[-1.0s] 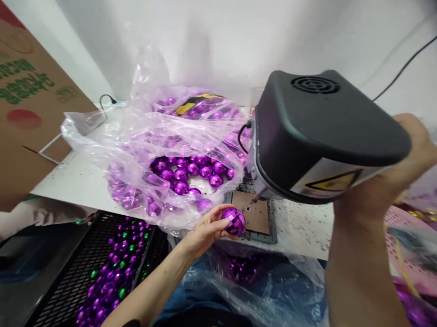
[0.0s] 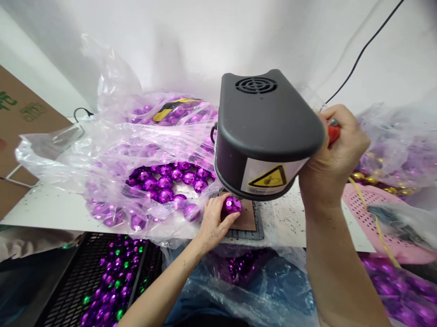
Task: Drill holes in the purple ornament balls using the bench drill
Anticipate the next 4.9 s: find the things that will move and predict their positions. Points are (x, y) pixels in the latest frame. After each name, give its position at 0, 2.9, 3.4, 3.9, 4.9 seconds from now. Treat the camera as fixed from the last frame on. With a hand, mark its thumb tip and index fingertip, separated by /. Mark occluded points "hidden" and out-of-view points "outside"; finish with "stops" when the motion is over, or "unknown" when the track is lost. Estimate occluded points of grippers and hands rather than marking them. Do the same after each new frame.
purple ornament ball: (233, 206) (237, 234) hidden hidden hidden
purple ornament ball: (201, 185) (201, 185) (198, 186) (197, 180) (238, 207)
left hand: (236, 212)/(232, 196) (247, 246)/(238, 219) (198, 191)/(207, 186) (197, 185)/(197, 169) (241, 212)/(235, 197)

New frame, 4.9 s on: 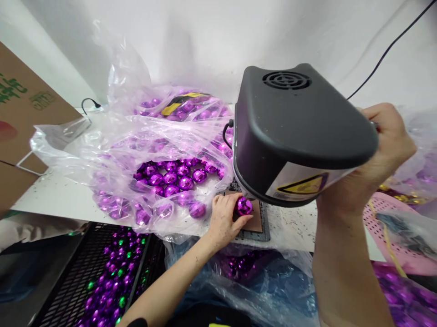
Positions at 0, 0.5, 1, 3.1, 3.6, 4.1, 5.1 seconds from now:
purple ornament ball: (197, 210) (197, 210) (197, 210) (196, 211) (199, 207) (202, 209) (243, 206)
red drill feed handle: hidden (395, 175) (334, 234) hidden hidden hidden hidden
left hand: (248, 212)/(243, 196) (248, 214)/(245, 198) (250, 214)/(245, 197) (198, 217)/(199, 206) (195, 215)/(200, 200) (201, 210)/(202, 193) (249, 211)/(245, 196)
right hand: (348, 109)/(334, 136) (371, 135)/(339, 154) (312, 223)/(313, 222) unknown

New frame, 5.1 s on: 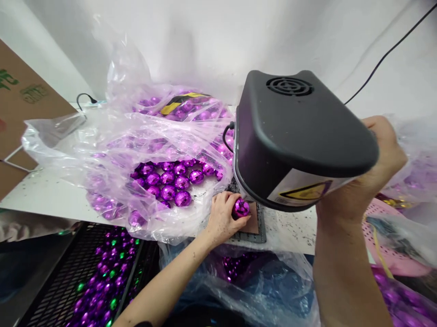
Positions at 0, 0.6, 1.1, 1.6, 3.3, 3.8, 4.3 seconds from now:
purple ornament ball: (183, 198) (183, 198) (183, 198) (183, 198) (183, 198) (190, 199) (219, 213)
red drill feed handle: hidden hidden (329, 240) (317, 241) hidden hidden hidden
translucent pink plastic bag: (157, 150) (157, 150) (157, 150) (157, 150) (169, 153) (165, 151) (165, 151)
left hand: (247, 214)/(243, 198) (247, 216)/(246, 200) (250, 217)/(248, 202) (249, 216)/(247, 201) (156, 209)/(151, 201) (192, 206)/(195, 190) (212, 207)/(222, 209)

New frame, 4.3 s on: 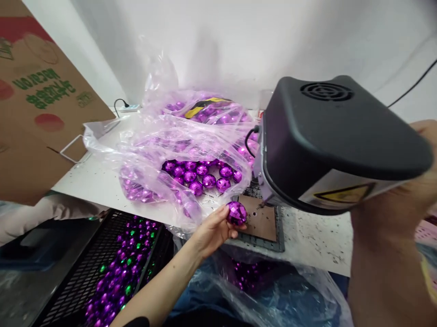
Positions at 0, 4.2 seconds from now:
left hand: (230, 206)/(239, 210) (230, 186)/(230, 173)

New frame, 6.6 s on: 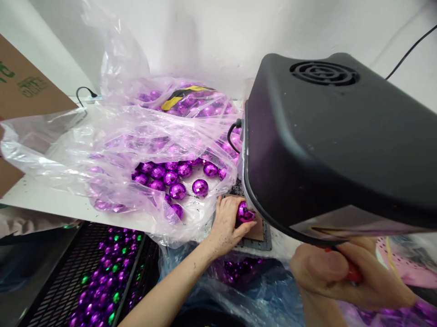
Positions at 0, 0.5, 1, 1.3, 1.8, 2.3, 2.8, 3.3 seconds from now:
purple ornament ball: (245, 213) (244, 214) (240, 277) hidden hidden hidden hidden hidden
purple ornament ball: (200, 188) (200, 188) (200, 188) (200, 188) (203, 202) (228, 213) (242, 210) (245, 213)
red drill feed handle: (345, 267) outside hidden hidden hidden (430, 150) (433, 145) (430, 143)
left hand: (254, 221)/(249, 204) (253, 224)/(247, 205) (250, 290)/(253, 244) (205, 199)/(213, 189) (201, 206)/(207, 186) (229, 213)/(231, 201) (247, 220)/(243, 200) (250, 221)/(248, 203)
right hand: (317, 244)/(315, 244) (423, 144)/(374, 159) (394, 124)/(360, 141) (388, 128)/(361, 143) (392, 126)/(365, 146) (391, 121)/(364, 147) (397, 120)/(362, 146) (395, 122)/(361, 145)

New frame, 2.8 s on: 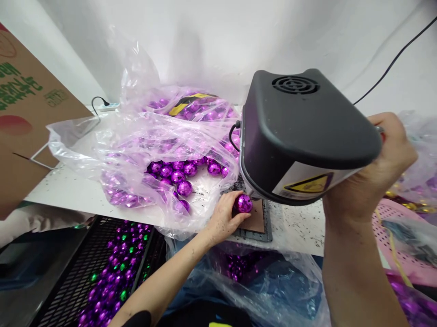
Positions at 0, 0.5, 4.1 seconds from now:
purple ornament ball: (184, 189) (184, 189) (213, 198)
left hand: (249, 213)/(245, 195) (251, 214)/(250, 197) (208, 193)/(212, 183)

